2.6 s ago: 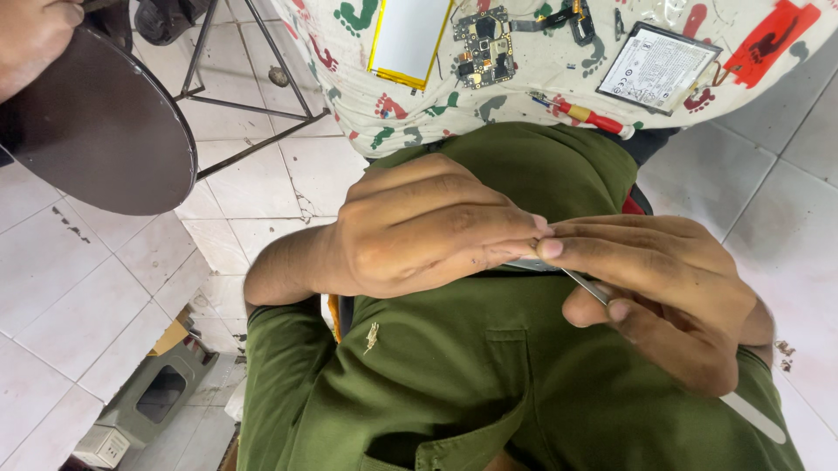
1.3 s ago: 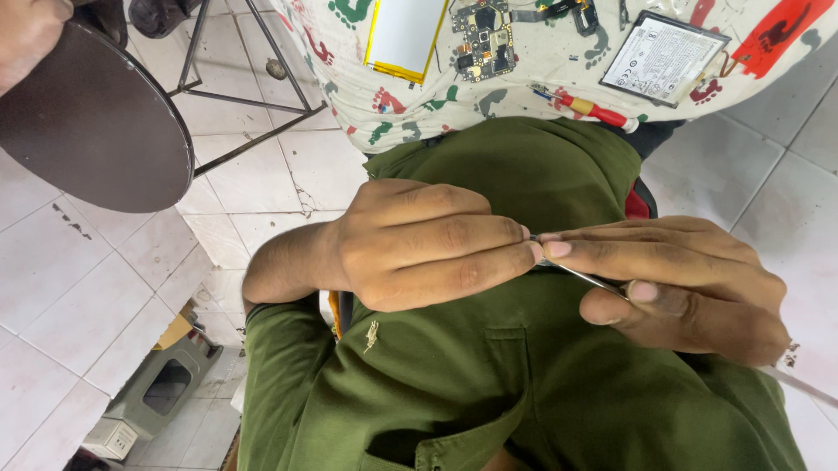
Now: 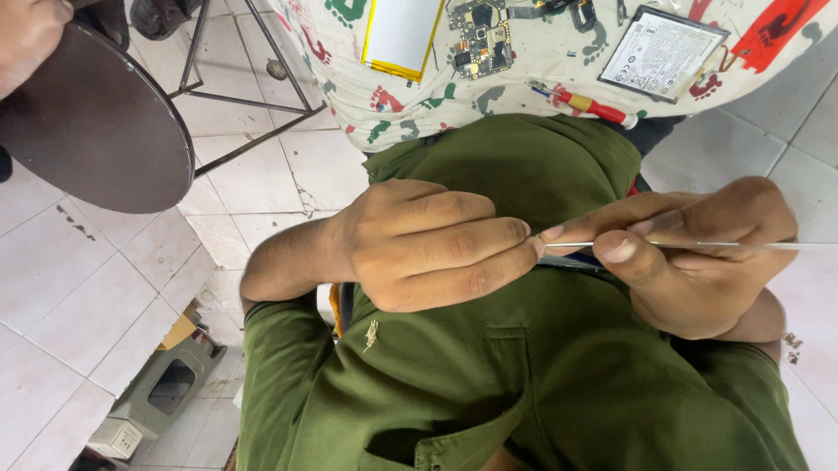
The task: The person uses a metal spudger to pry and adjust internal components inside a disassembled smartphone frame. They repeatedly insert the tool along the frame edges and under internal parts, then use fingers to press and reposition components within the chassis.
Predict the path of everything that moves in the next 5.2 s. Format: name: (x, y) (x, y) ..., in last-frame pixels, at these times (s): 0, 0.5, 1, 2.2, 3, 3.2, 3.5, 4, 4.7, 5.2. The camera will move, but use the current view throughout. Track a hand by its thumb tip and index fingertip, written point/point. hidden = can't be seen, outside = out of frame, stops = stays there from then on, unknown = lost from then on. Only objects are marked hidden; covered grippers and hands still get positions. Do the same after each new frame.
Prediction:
blue-edged smartphone frame: (568, 263) (577, 269) (537, 242) (531, 237) (554, 246) (546, 243) (536, 239) (538, 237) (517, 244) (519, 242)
flat metal spudger: (681, 245) (688, 293) (677, 307) (662, 316) (732, 277) (687, 116) (582, 107) (550, 121) stops
left hand: (518, 234)/(536, 239) (515, 255)/(522, 251) (511, 269)/(516, 244) (519, 273)/(521, 246) (511, 262)/(517, 236) (507, 251)/(512, 224) (504, 239)/(505, 214) (502, 238)/(502, 207) (514, 238)/(509, 213) (514, 242)/(511, 213)
right hand: (626, 234)/(681, 218) (611, 308)/(629, 252) (594, 312)/(606, 253) (581, 304)/(599, 275) (609, 285)/(567, 231) (628, 123)/(659, 109) (596, 136)/(606, 119) (590, 160)/(604, 146) (526, 228)/(542, 212) (528, 229)/(552, 203)

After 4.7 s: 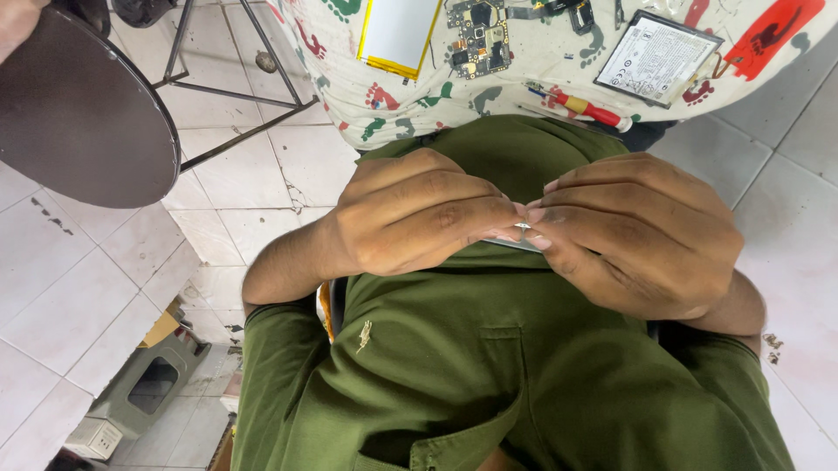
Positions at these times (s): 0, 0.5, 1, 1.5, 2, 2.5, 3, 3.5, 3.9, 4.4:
blue-edged smartphone frame: (517, 241) (520, 239) (522, 239) (522, 238) (486, 196) (470, 193) (489, 224) (536, 243) (580, 261) hidden
left hand: (514, 235)/(511, 210) (514, 239)/(514, 210) (513, 236)/(518, 211) (513, 233)/(517, 210) (453, 148)/(449, 133) (427, 133)/(418, 122) (459, 173)/(449, 154) (487, 233)/(498, 223) (509, 234)/(533, 226) (528, 242)/(554, 226)
right hand: (526, 225)/(543, 210) (529, 226)/(553, 201) (530, 223)/(551, 201) (526, 215)/(551, 197) (625, 84)/(628, 72) (578, 76)/(577, 64) (585, 81)/(588, 75) (533, 242)/(542, 224) (566, 261)/(586, 214) (572, 276)/(609, 236)

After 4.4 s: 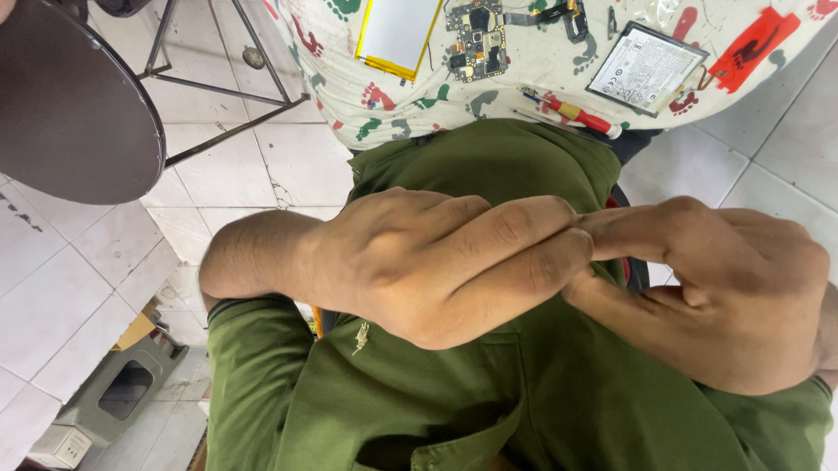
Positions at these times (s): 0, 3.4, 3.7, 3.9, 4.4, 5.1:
blue-edged smartphone frame: hidden hidden (347, 48) (389, 122) hidden hidden
right hand: (569, 273)/(607, 234) (401, 108)/(382, 105) (397, 103)/(380, 82) (465, 98)/(458, 73) (525, 227)/(557, 223) (499, 216)/(520, 214)

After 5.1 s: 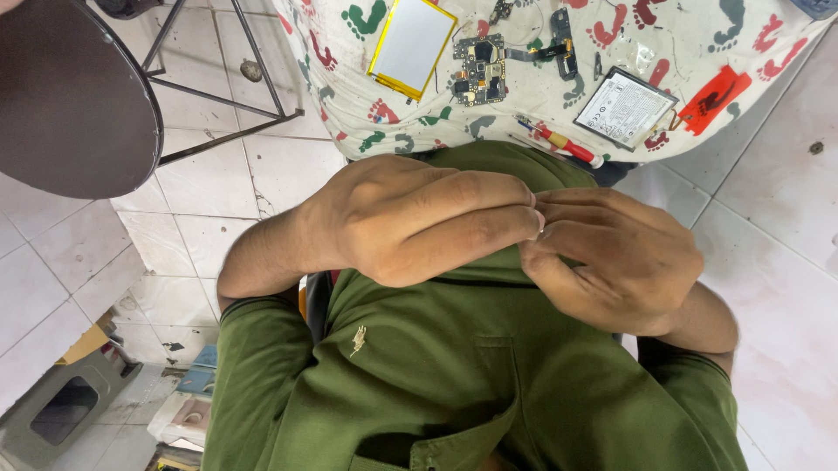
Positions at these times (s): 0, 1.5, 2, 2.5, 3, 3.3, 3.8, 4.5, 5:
blue-edged smartphone frame: hidden (495, 190) (499, 193) (500, 193) (502, 192) (503, 194) (504, 194) (503, 202) (507, 210)
left hand: (494, 216)/(529, 205) (488, 161)/(490, 142) (496, 159)/(496, 143) (492, 159)/(497, 140) (494, 162)/(500, 139) (495, 159)/(498, 137) (494, 158)/(491, 144) (492, 166)/(490, 153) (497, 179)/(504, 164)
right hand: (517, 225)/(541, 223) (522, 165)/(550, 167) (528, 166)/(552, 162) (530, 167)/(554, 164) (528, 170)/(554, 169) (534, 175)/(548, 167) (533, 171)/(556, 163) (532, 179)/(558, 172) (532, 192)/(559, 191)

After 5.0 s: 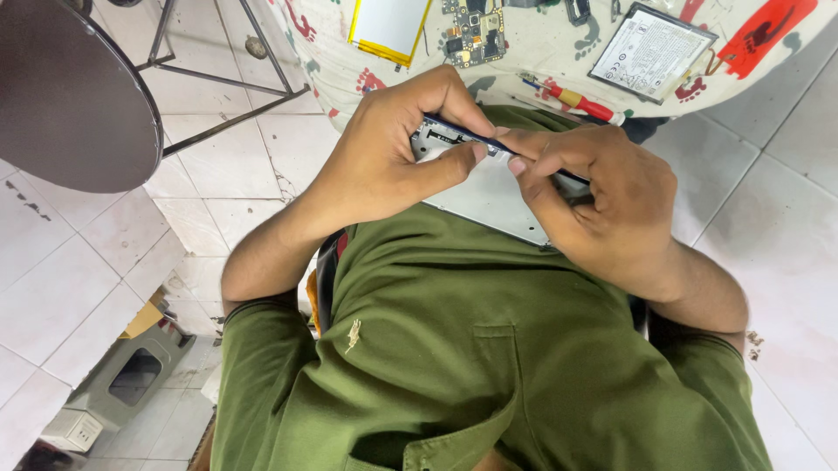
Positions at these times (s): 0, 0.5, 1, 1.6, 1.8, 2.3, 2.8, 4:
blue-edged smartphone frame: (490, 188) (495, 189) (451, 171) (450, 183) (470, 189) (480, 201) (481, 209) (498, 224)
flat metal spudger: (550, 109) (550, 109) (550, 109) (558, 102) (686, 137) (631, 230) (591, 270) (621, 272)
left hand: (477, 152)/(483, 135) (469, 176)/(492, 136) (423, 154)/(442, 116) (425, 163)/(444, 123) (460, 168)/(478, 126) (477, 179)/(492, 135) (478, 187)/(493, 142) (476, 209)/(507, 169)
right hand: (520, 164)/(549, 163) (528, 153)/(572, 129) (576, 120)/(578, 102) (567, 111)/(571, 102) (674, 118)/(735, 114) (626, 208)/(676, 216) (564, 230)/(602, 242) (574, 236)/(574, 218)

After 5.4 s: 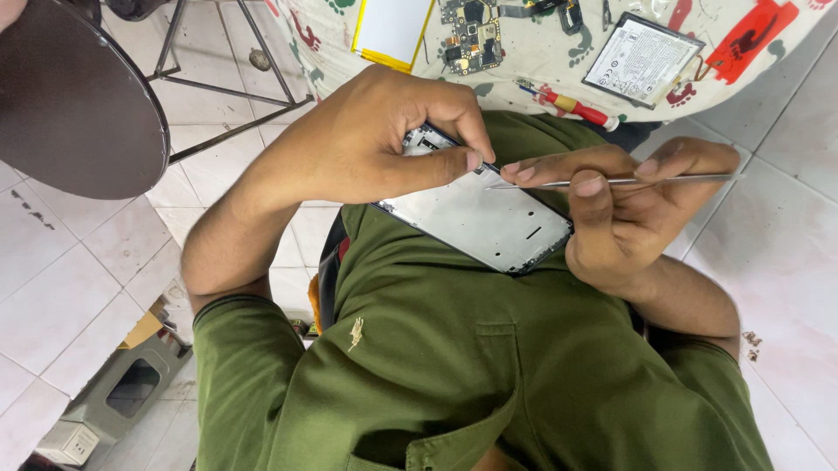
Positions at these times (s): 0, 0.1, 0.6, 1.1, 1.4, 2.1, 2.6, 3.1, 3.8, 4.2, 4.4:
blue-edged smartphone frame: (474, 209) (474, 209) (473, 212) (475, 213) (468, 218) (461, 220) (461, 220) (461, 224) stops
flat metal spudger: (615, 181) (616, 183) (603, 196) (541, 122) (523, 176) (518, 166) (515, 171) (511, 170) (508, 175) (509, 188) (508, 188)
left hand: (467, 162)/(481, 153) (465, 165)/(478, 154) (450, 167)/(466, 158) (452, 171)/(462, 159) (448, 169)/(457, 159) (433, 177)/(442, 166) (437, 178)/(440, 168) (422, 188)/(431, 176) (427, 189)/(431, 177) (427, 195)/(427, 182) (427, 196)/(426, 182)
right hand: (591, 172)/(630, 163) (589, 175)/(627, 166) (570, 182)/(621, 180) (557, 157)/(544, 143) (493, 190)/(491, 159) (482, 191)/(471, 163) (482, 192)/(466, 164) (481, 191)/(463, 169) (480, 194)/(462, 169) (479, 205)/(463, 178) (478, 206)/(463, 180)

